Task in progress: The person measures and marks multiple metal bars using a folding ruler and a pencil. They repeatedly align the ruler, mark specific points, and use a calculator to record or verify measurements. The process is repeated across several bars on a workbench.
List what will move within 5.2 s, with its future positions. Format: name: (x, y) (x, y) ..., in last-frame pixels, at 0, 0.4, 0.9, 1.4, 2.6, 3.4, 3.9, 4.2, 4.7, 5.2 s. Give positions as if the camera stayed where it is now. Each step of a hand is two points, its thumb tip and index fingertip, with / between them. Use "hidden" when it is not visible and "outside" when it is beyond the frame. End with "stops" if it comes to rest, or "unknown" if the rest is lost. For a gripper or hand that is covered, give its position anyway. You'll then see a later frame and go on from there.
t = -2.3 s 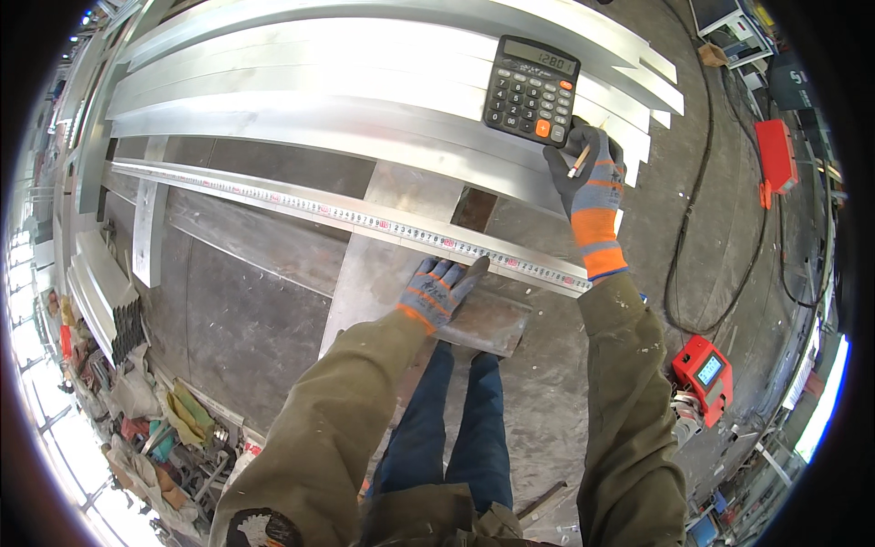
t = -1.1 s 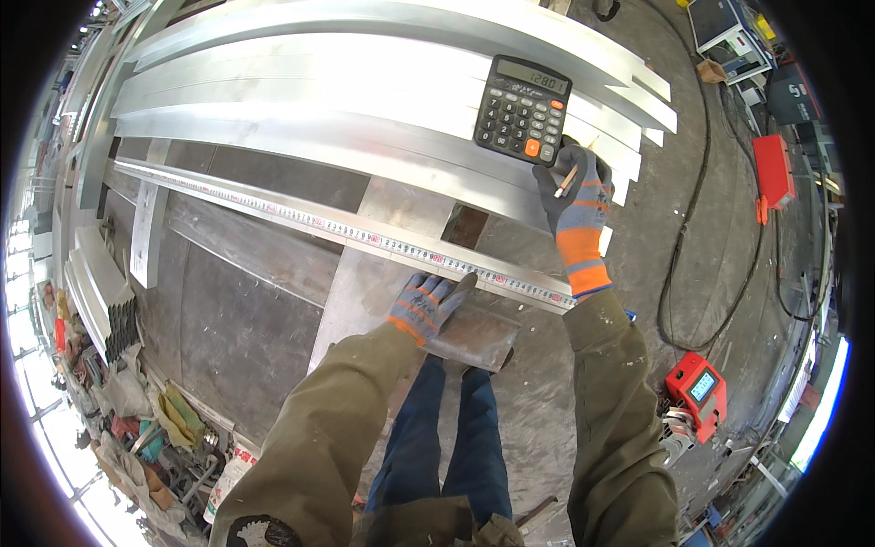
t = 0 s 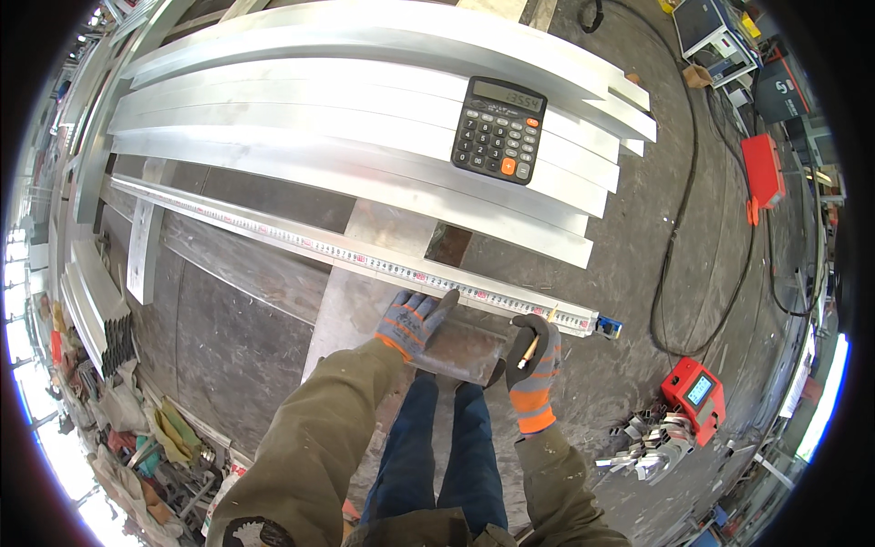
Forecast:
wooden pencil: (532, 347) (522, 349) (522, 351) (505, 362) (530, 340) (530, 339) (522, 347) (566, 317) stops
tape measure with blue case: (358, 258) (360, 258) (362, 256) (365, 258) (371, 259) (371, 259) (387, 267) (381, 264) stops
left hand: (434, 321)/(449, 295) (425, 321)/(447, 289) (425, 319)/(451, 286) (426, 320)/(448, 287) (426, 319)/(444, 293) (424, 320)/(446, 287) (419, 322)/(437, 287) (418, 320)/(438, 287) (430, 325)/(451, 287) (444, 323)/(479, 293)
right hand: (521, 334)/(523, 318) (515, 337)/(521, 320) (515, 338)/(520, 320) (493, 349)/(501, 325) (515, 330)/(522, 322) (515, 331)/(522, 322) (508, 339)/(517, 322) (552, 310)/(563, 295) (544, 306)/(558, 297) (547, 305)/(560, 295)

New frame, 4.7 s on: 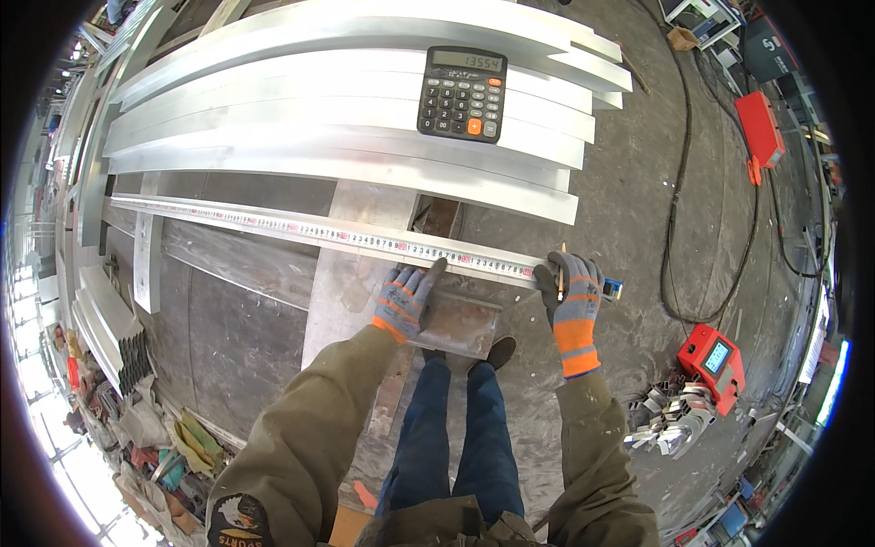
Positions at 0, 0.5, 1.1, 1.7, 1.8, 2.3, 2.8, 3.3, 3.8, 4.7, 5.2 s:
wooden pencil: (561, 276) (561, 276) (568, 303) (559, 304) (566, 287) (526, 159) (525, 159) (525, 158) (524, 160) (552, 243) (556, 330)
left hand: (426, 302)/(441, 260) (440, 299)/(471, 264) (434, 292)/(467, 272) (443, 290)/(473, 278) (445, 291)/(472, 277) (467, 298)/(467, 264) (457, 290)/(473, 276) (444, 291)/(470, 284) (467, 297)/(465, 269) (457, 294)/(473, 276) (441, 292)/(471, 279)
right hand: (538, 271)/(552, 260) (540, 269)/(553, 258) (557, 295)/(566, 274) (548, 295)/(553, 272) (554, 277)/(555, 253) (518, 151)/(511, 128) (515, 156)/(511, 128) (511, 164)/(508, 128) (514, 159)/(508, 129) (545, 229)/(543, 201) (539, 315)/(540, 301)

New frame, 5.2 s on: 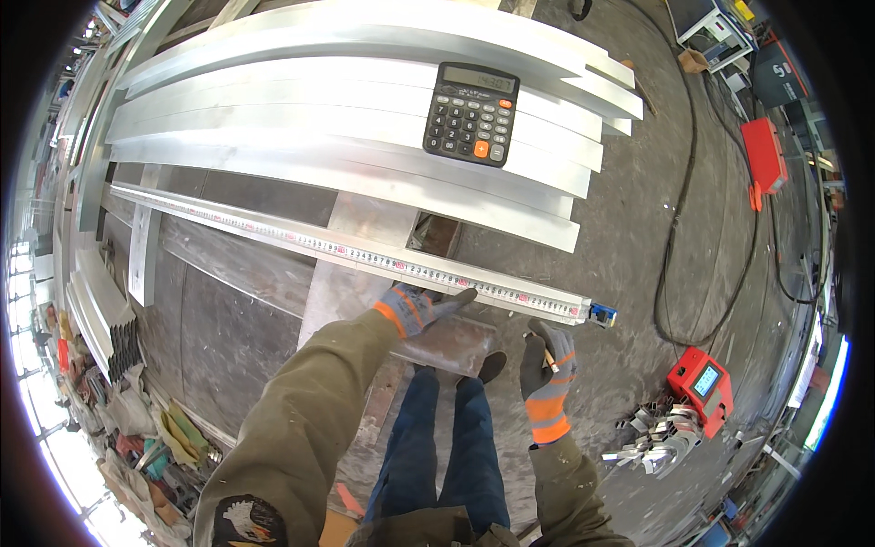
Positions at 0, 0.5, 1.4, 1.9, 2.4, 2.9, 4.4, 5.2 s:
wooden pencil: (548, 356) (536, 371) (569, 346) (558, 337) (557, 337) (554, 335) (557, 378) (583, 294)
tape measure with blue case: (358, 254) (364, 256) (384, 259) (386, 262) (386, 262) (387, 261) (381, 260) (373, 262)
left hand: (435, 307)/(467, 296) (433, 302)/(465, 292) (417, 298)/(457, 289) (416, 297)/(459, 291) (427, 299)/(459, 291) (425, 299)/(461, 291) (421, 303)/(457, 288) (465, 316)/(453, 285)
right hand: (532, 339)/(534, 326) (523, 360)/(527, 349) (559, 334)/(563, 325) (542, 328)/(549, 320) (542, 327)/(548, 319) (545, 324)/(547, 316) (548, 370)/(551, 359) (570, 318)/(573, 294)

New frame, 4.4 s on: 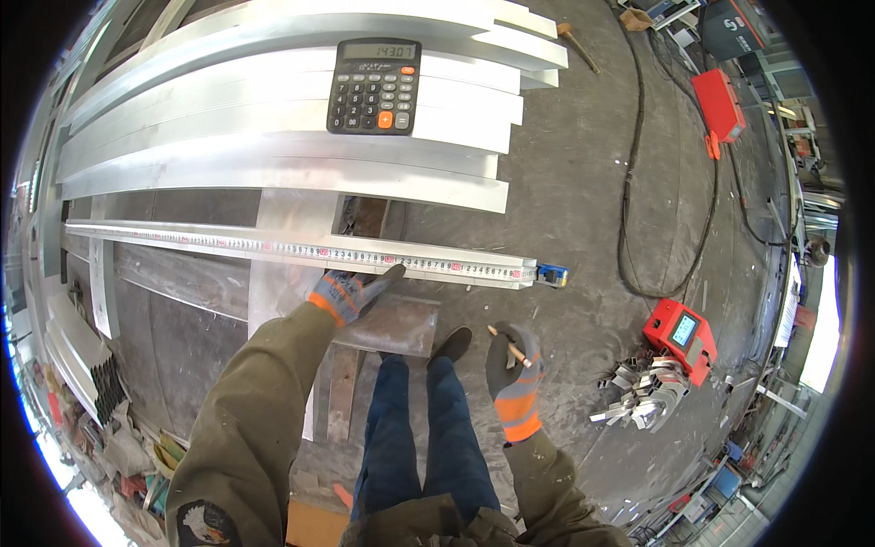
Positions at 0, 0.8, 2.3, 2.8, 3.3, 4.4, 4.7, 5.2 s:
wooden pencil: (511, 347) (533, 257) hidden hidden hidden (604, 307) stops
tape measure with blue case: (317, 252) (308, 254) (242, 334) (245, 310) (376, 326) (486, 302) stops
left hand: (363, 289)/(397, 268) (406, 295)/(389, 266) (288, 331)/(292, 321) (292, 309)/(299, 303) (401, 327)/(412, 329) (449, 281)/(467, 298) stops
right hand: (500, 340)/(501, 327) (522, 284)/(522, 258) (468, 392)/(473, 371) (469, 374)/(471, 360) (512, 362)/(518, 351) (580, 301)/(587, 300) stops

